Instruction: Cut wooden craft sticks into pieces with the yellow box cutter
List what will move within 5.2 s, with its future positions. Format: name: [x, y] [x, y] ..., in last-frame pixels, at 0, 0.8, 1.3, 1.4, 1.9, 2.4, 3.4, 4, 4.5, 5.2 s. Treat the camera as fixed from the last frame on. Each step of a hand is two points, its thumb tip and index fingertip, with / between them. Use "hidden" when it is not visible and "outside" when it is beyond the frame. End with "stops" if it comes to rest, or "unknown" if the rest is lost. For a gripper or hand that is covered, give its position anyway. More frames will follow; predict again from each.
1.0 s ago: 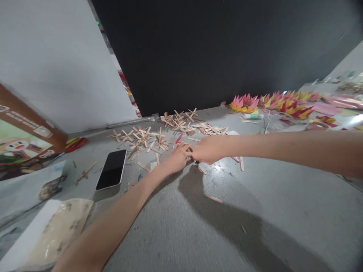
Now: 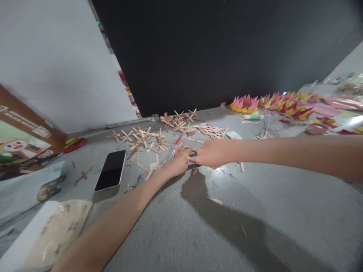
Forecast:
yellow and black box cutter: [194, 162] [199, 166] [200, 165] [200, 165] [206, 156] [213, 139] [212, 142] [208, 147] [208, 150] [208, 150]
short wooden craft stick piece: [195, 170] [197, 168] [194, 168] [191, 168] [196, 161] [198, 151] [205, 147] [188, 138] [190, 139] [191, 140]
left hand: [189, 163]/[198, 164] [190, 162]/[192, 168] [187, 169]/[192, 175] [185, 164]/[191, 169] [195, 165]/[194, 168] [198, 154]/[197, 160] [207, 150]/[206, 159] [195, 141]/[189, 138] [196, 142]/[188, 133] [197, 144]/[190, 135]
right hand: [208, 161]/[207, 165] [210, 162]/[209, 166] [207, 162]/[210, 165] [206, 162]/[210, 165] [213, 155]/[204, 155] [211, 139]/[205, 139] [205, 142]/[210, 148] [210, 153]/[202, 142] [209, 155]/[201, 144] [209, 155]/[200, 145]

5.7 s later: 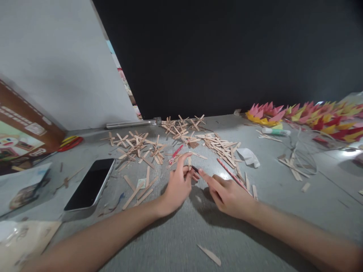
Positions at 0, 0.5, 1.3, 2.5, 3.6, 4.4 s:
yellow and black box cutter: [199, 173] [209, 177] [206, 171] [207, 178] [203, 182] [208, 183]
short wooden craft stick piece: [189, 162] [189, 161] [181, 155] [187, 159] [186, 160] [184, 160]
left hand: [194, 169]/[192, 155] [196, 166]/[189, 152] [190, 159]/[184, 159] [192, 163]/[194, 159] [194, 165]/[192, 153] [194, 162]/[188, 151]
right hand: [213, 188]/[199, 171] [208, 184]/[200, 167] [209, 182]/[202, 166] [209, 190]/[199, 167] [206, 198]/[199, 171] [211, 196]/[202, 170]

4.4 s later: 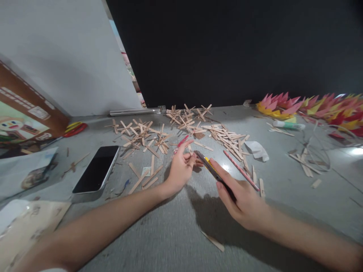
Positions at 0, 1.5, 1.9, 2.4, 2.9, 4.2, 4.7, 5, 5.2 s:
yellow and black box cutter: [216, 174] [211, 173] [212, 173] [212, 173] [214, 181] hidden hidden hidden [237, 171]
short wooden craft stick piece: [190, 150] [193, 148] [194, 148] [194, 149] [190, 148] [218, 176] [221, 180] [214, 176] [211, 176]
left hand: [200, 153]/[194, 141] [200, 158]/[195, 142] [200, 159]/[201, 151] [201, 158]/[201, 149] [201, 155]/[196, 146] [218, 188]/[219, 180] [217, 185]/[226, 179] [216, 186]/[222, 175] [216, 189]/[219, 170]
right hand: [218, 187]/[210, 160] [215, 185]/[206, 160] [216, 184]/[207, 161] [216, 186]/[206, 161] [219, 195]/[207, 165] unknown

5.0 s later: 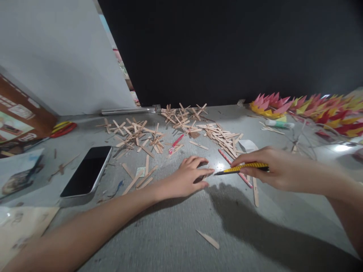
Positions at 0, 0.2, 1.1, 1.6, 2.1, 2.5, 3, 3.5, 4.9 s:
yellow and black box cutter: hidden [231, 170] [221, 169] [216, 169] [205, 169] [204, 169] [210, 169] [206, 167] [218, 170]
left hand: [211, 184]/[217, 174] [211, 188]/[214, 169] [211, 187]/[209, 162] [210, 186]/[210, 164] [210, 187]/[210, 167] [209, 186]/[211, 167] [212, 186]/[210, 166] stops

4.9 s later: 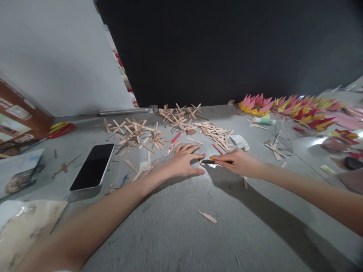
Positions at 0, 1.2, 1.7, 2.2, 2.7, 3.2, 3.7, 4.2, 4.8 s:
yellow and black box cutter: [213, 161] [203, 160] [197, 160] [204, 159] [218, 157] [220, 159] [214, 162] [211, 164] [212, 161]
short wooden craft stick piece: [201, 162] [200, 166] [199, 166] [199, 167] [200, 161] [196, 151] [196, 148] [196, 150] [198, 148]
left hand: [206, 174]/[206, 157] [205, 175]/[205, 160] [205, 174]/[205, 159] [206, 175]/[204, 158] [206, 175]/[205, 152] [202, 160]/[199, 145] [202, 155]/[196, 143] [200, 157]/[198, 149] [200, 154]/[198, 154]
right hand: [217, 162]/[209, 160] [208, 157]/[211, 164] [202, 155]/[207, 160] [207, 159]/[212, 165] [216, 154]/[217, 163] [218, 152]/[213, 152] [212, 164]/[204, 156] [213, 167]/[204, 156] [213, 166]/[206, 152]

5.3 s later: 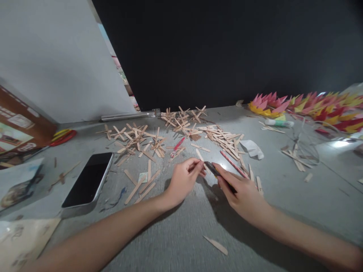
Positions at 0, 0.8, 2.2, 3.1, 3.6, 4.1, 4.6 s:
yellow and black box cutter: [219, 175] [221, 176] [228, 182] [224, 174] [228, 170] [223, 172] [221, 173]
short wooden craft stick piece: [200, 156] [203, 156] [201, 155] [214, 179] [206, 154] stops
left hand: [206, 161]/[205, 168] [205, 161]/[205, 170] [205, 166]/[202, 166] [215, 187]/[215, 184] [207, 162]/[202, 164] [206, 162]/[203, 159] [206, 164]/[202, 163]
right hand: [221, 181]/[211, 164] [219, 178]/[210, 165] [221, 170]/[212, 166] [217, 176]/[218, 180] [221, 171]/[220, 167] [220, 174]/[213, 169] [220, 176]/[213, 172]

